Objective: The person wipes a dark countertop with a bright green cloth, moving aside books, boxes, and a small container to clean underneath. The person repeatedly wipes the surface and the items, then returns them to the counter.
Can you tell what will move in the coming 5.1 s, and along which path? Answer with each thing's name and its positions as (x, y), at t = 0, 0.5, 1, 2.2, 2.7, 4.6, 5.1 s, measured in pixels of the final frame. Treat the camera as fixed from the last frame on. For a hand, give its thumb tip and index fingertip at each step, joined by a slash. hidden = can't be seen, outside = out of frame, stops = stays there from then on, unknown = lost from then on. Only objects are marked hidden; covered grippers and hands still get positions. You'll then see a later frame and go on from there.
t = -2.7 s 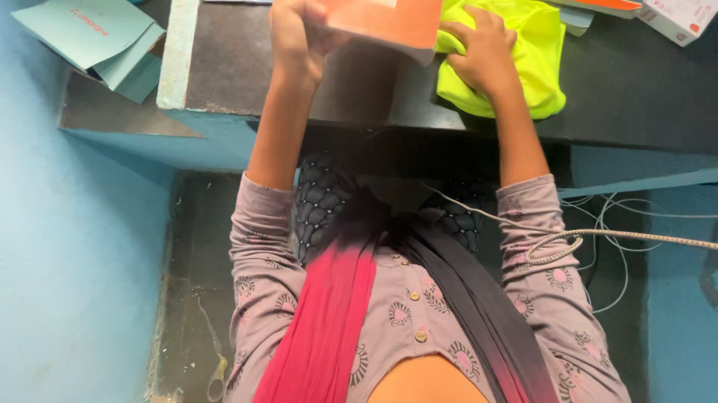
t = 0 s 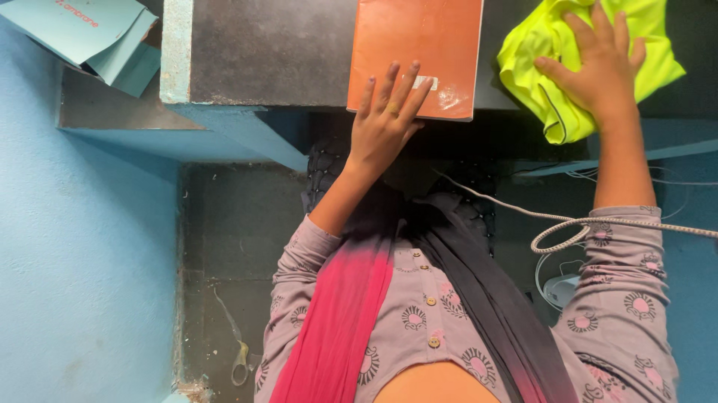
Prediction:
bright green cloth: (583, 65) (600, 64) (608, 59) (599, 68) (464, 50) (617, 52) (597, 82)
orange notebook: (417, 47) outside outside outside outside outside outside
right hand: (536, 67)/(566, 19) (553, 73)/(588, 30) (557, 72)/(593, 30) (559, 68)/(605, 25) (534, 20)/(510, 8) (572, 85)/(647, 27) (561, 128)/(596, 63)

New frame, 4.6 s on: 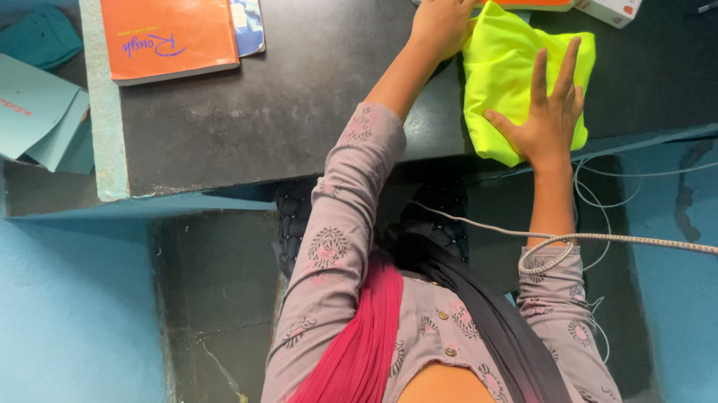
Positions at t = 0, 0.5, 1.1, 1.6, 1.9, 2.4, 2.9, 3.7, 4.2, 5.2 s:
bright green cloth: (522, 84) (513, 110) (536, 55) (342, 102) (364, 82) (389, 43) (397, 120) (368, 43) (442, 64) (524, 75)
picture-cover workbook with orange border: (527, 3) (396, 52) (370, 87) (411, 150) (406, 150) (350, 99) (356, 35) (361, 114) (361, 90) hidden
left hand: (481, 25)/outside (400, 150)/(387, 99) (358, 182)/(358, 152) (366, 188)/(363, 170) (365, 192)/(368, 181) (362, 197)/(363, 190) (367, 204)/(334, 175) (362, 188)/(354, 169) (359, 179)/(355, 163) unknown
right hand: (490, 119)/(542, 58) (492, 157)/(509, 93) (548, 32)/(547, 13) (346, 92)/(353, 22) (313, 129)/(306, 75) (334, 55)/(343, 4) (359, 188)/(349, 129) (310, 63)/(314, 17) (388, 71)/(395, 29) (471, 75)/(487, 40)

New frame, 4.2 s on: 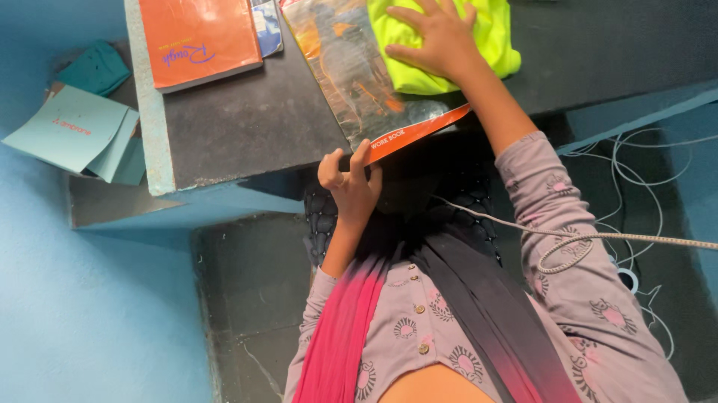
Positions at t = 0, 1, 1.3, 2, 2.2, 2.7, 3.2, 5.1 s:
bright green cloth: (443, 39) (528, 40) (526, 43) (527, 42) (527, 42) (528, 38) (524, 39) (518, 69)
picture-cover workbook with orange border: (365, 73) hidden hidden (206, 55) (213, 58) (196, 58) (205, 64) (148, 100)
right hand: (390, 53)/(393, 11) (474, 48)/(488, 11) (473, 50)/(489, 14) (473, 55)/(490, 20) (476, 56)/(492, 22) (484, 53)/(496, 19) (472, 45)/(491, 10) (485, 41)/(504, 33)

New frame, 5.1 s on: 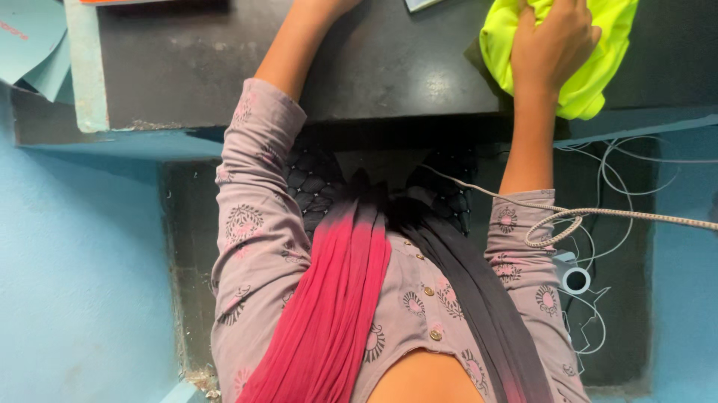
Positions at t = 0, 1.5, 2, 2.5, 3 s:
bright green cloth: (558, 47) hidden hidden hidden (422, 47)
blue notebook: hidden hidden (412, 37) (406, 34) outside

